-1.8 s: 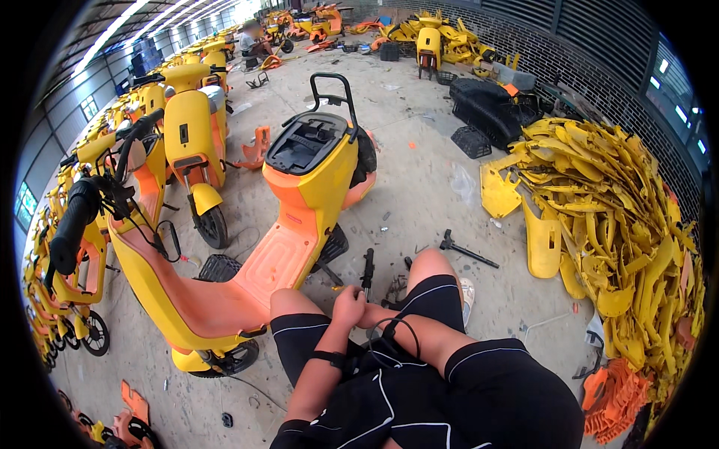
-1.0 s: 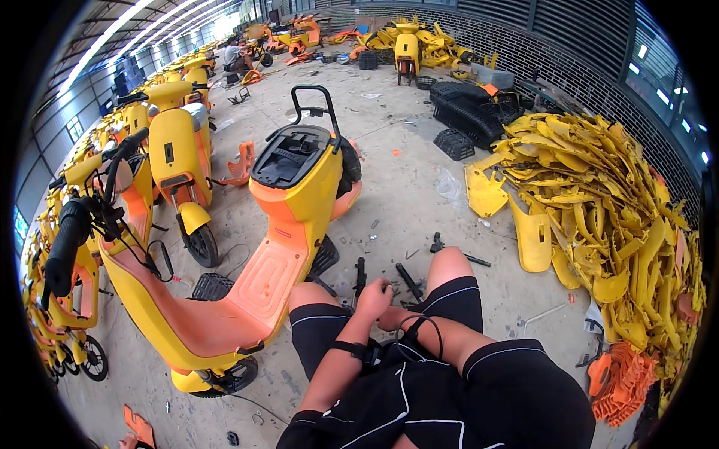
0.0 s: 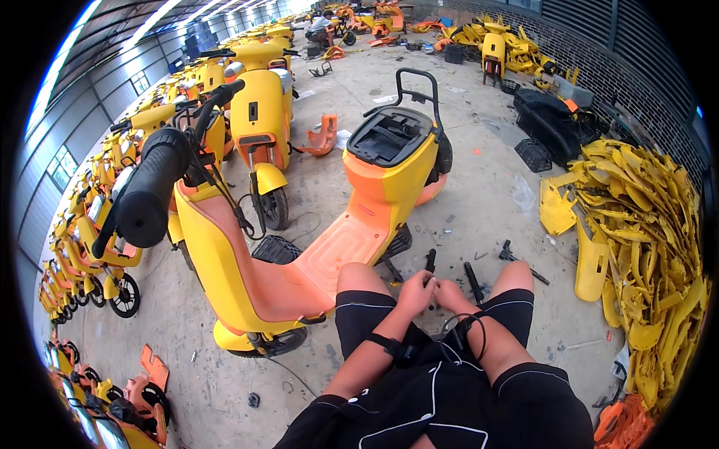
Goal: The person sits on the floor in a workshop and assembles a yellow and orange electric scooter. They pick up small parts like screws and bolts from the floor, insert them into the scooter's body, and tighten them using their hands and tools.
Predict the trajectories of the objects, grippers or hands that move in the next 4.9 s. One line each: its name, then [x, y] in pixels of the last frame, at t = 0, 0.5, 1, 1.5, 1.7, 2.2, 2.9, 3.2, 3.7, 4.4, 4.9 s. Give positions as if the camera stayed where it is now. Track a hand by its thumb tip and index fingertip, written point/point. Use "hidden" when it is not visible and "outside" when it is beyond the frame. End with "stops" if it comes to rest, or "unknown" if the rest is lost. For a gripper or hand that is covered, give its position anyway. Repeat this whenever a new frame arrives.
small metal hex key: hidden hidden [495, 256] [441, 263] [437, 260] [453, 268] [428, 204] [433, 200] [430, 203] [429, 202] [441, 210]
small dark screw: hidden hidden hidden hidden hidden [423, 218] [421, 204] [427, 202] [425, 203] [423, 203] [430, 207]
left hand: [433, 279]/[430, 277] [415, 258]/[421, 262] [427, 260]/[433, 269] [431, 263]/[443, 269] [431, 261]/[442, 265] [419, 217]/[425, 218] [417, 202]/[424, 203] [424, 202]/[429, 201] [423, 201]/[425, 204] [421, 202]/[425, 201] [433, 211]/[429, 200]
right hand: [431, 286]/[435, 293] [480, 256]/[475, 262] [500, 255]/[492, 254] [451, 259]/[444, 263] [443, 260]/[436, 263] [451, 252]/[444, 251] [435, 201]/[437, 197] [439, 199]/[441, 195] [436, 205]/[436, 200] [435, 205]/[436, 200] [444, 215]/[448, 204]

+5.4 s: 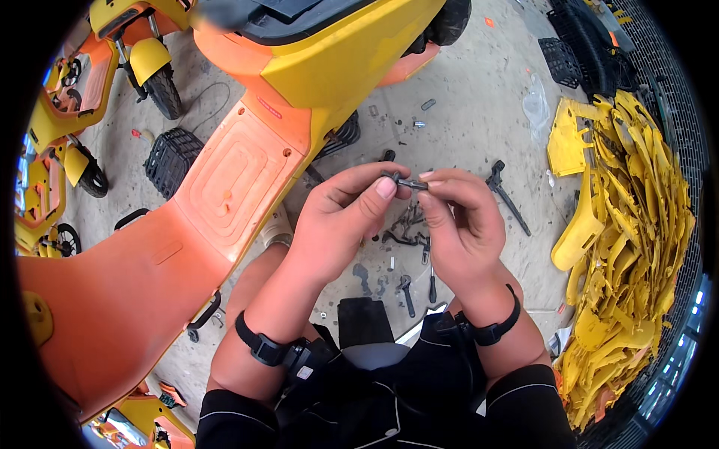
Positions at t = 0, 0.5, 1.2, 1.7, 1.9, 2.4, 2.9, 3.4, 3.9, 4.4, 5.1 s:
small metal hex key: [413, 184] [401, 177] [405, 163] [393, 163] [389, 159] [307, 154] [302, 152] [298, 150] stops
small dark screw: [394, 178] [384, 171] [392, 153] hidden hidden hidden hidden hidden hidden hidden hidden
left hand: [387, 182]/[401, 172] [388, 178]/[391, 169] [390, 159]/[398, 156] [384, 166]/[388, 172] [361, 154]/[367, 158] [366, 146]/[363, 136] [361, 146]/[355, 139] [370, 149]/[359, 145] [365, 149]/[361, 147] [366, 152]/[366, 147] [374, 147]/[367, 146]
right hand: [422, 199]/[433, 190] [417, 188]/[421, 180] [408, 172]/[410, 148] [394, 171]/[390, 152] [389, 167]/[386, 152] [312, 157]/[311, 148] [303, 152]/[302, 150] [304, 143]/[302, 138] stops

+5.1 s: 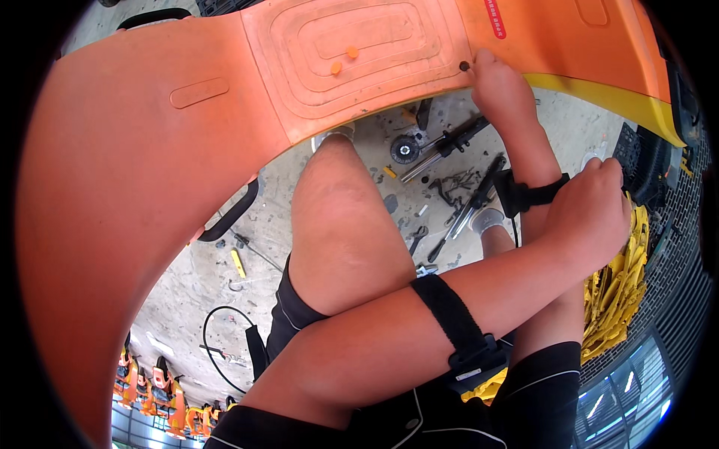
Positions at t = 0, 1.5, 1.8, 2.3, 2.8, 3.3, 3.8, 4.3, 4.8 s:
small metal hex key: [469, 67] [470, 65] [468, 67] [470, 67] [471, 70] outside [401, 32] [417, 31] [473, 77]
left hand: [615, 199]/[607, 188] [616, 197]/[607, 189] [616, 196]/[608, 189] [616, 196]/[608, 189] [614, 199]/[607, 193] [615, 222]/[610, 215] [575, 222]/[573, 214] [573, 221]/[569, 214] [598, 247]/[592, 241]
right hand: [481, 69]/[485, 69] [476, 66]/[482, 69] [472, 66]/[485, 68] [474, 68]/[481, 70] [470, 65]/[482, 68] [500, 13]/[499, 18] [414, 33]/[414, 36] [426, 35]/[428, 38] [483, 84]/[487, 82]

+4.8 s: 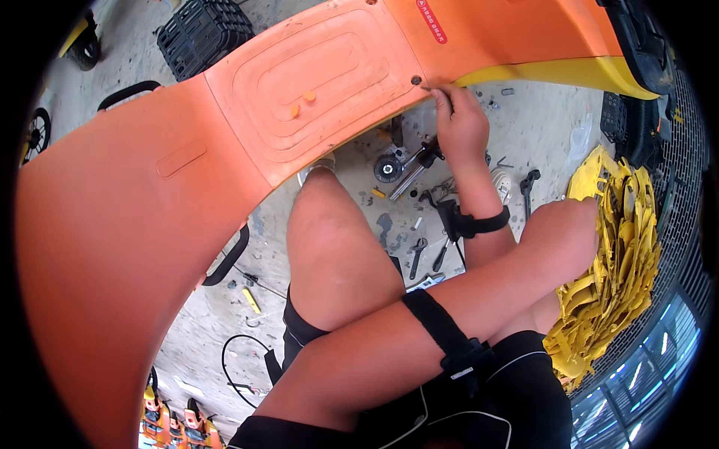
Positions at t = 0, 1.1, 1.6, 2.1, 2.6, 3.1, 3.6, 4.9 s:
small metal hex key: [426, 88] [423, 76] stops
left hand: [584, 228]/[577, 223] [588, 218]/[581, 214] [589, 209]/[584, 205] [594, 207]/[587, 207] [596, 206]/[590, 203] [588, 206]/[587, 200] stops
right hand: [436, 92]/[441, 89] [428, 79]/[437, 77] [421, 72]/[434, 70] [424, 75]/[437, 74] [415, 73]/[432, 73] [419, 74]/[437, 73] stops

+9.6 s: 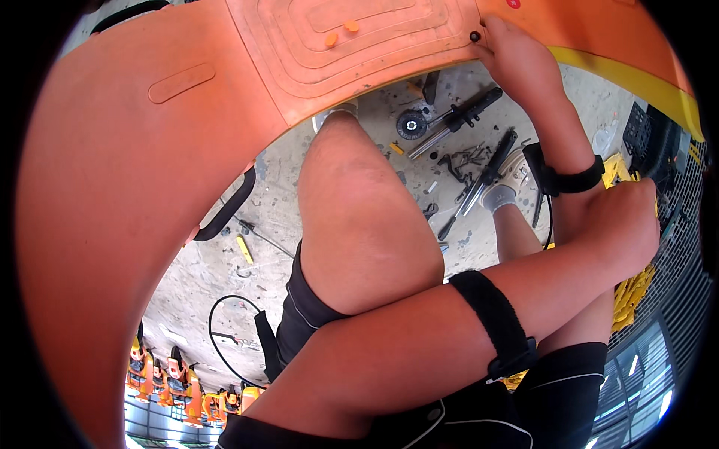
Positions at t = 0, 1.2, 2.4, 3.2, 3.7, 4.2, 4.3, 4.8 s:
left hand: [642, 219]/[637, 208] [641, 211]/[634, 203] [644, 208]/[634, 205] [643, 213]/[638, 206] [644, 201]/[638, 196] [647, 206]/[640, 201] [646, 205]/[640, 200] [650, 201]/[644, 193]

